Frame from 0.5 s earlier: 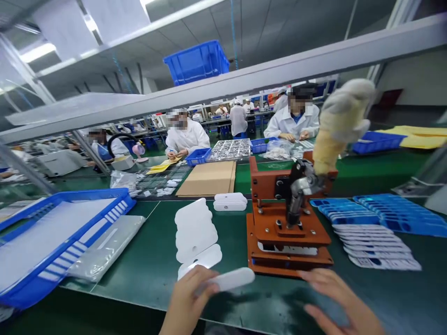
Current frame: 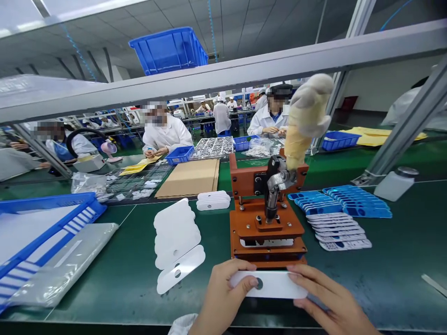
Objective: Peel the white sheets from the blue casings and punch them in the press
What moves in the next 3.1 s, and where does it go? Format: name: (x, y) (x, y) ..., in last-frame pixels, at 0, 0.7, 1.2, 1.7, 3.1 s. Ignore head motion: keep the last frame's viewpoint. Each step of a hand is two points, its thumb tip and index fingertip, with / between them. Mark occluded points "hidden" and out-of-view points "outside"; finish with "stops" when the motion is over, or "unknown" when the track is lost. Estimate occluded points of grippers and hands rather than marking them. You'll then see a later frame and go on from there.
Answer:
white oblong plate with round hole: (269, 284) (270, 242) (269, 243) (269, 243) hidden
left hand: (254, 274)/(254, 269) (224, 251)/(238, 235) (226, 250)/(242, 238) (228, 251)/(245, 242) (239, 252)/(247, 250)
right hand: (299, 299)/(286, 276) (292, 240)/(301, 233) (287, 241)/(294, 230) (285, 241)/(289, 231) (287, 228)/(291, 225)

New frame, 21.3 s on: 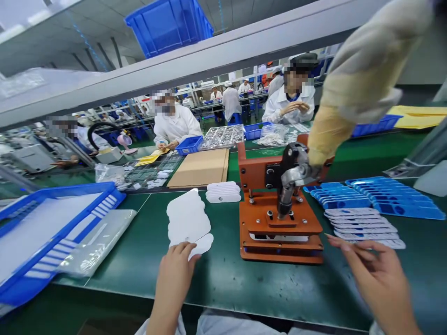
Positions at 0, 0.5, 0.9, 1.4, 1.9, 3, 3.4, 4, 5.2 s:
white oblong plate with round hole: (196, 248) (192, 252) (193, 254) (273, 290) (292, 253) (283, 237) (282, 238) (280, 236) (275, 233)
left hand: (197, 250)/(199, 246) (185, 262)/(185, 254) (183, 261)/(183, 262) (267, 293)/(264, 288) (251, 261)/(247, 249) (247, 253)/(261, 238) (248, 252)/(261, 237) (245, 251)/(261, 237) (230, 244)/(238, 220)

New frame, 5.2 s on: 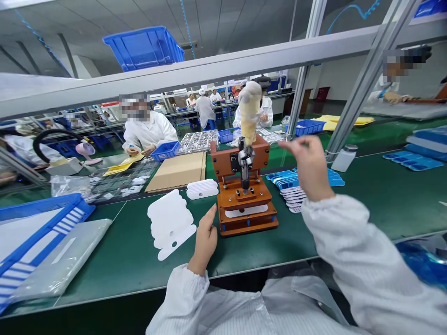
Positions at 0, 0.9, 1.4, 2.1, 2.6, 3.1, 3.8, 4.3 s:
white oblong plate with round hole: (246, 210) (246, 210) (246, 210) (238, 225) (200, 186) (201, 184) (202, 180) (202, 180)
press lever with padded yellow handle: (249, 110) (254, 179) (240, 110) (240, 123) (242, 122) (242, 122) (235, 120) (235, 120)
left hand: (211, 226)/(217, 205) (215, 208)/(219, 203) (217, 212)/(217, 201) (220, 223)/(219, 215) (194, 195)/(191, 196) (195, 196)/(192, 193) (210, 220)/(211, 218) (227, 235)/(231, 233)
right hand: (291, 142)/(289, 143) (253, 174)/(246, 190) (209, 82)/(222, 101) (213, 133)/(225, 132) (209, 128)/(223, 132) (210, 128)/(221, 131) (294, 180)/(297, 181) (306, 196)/(304, 199)

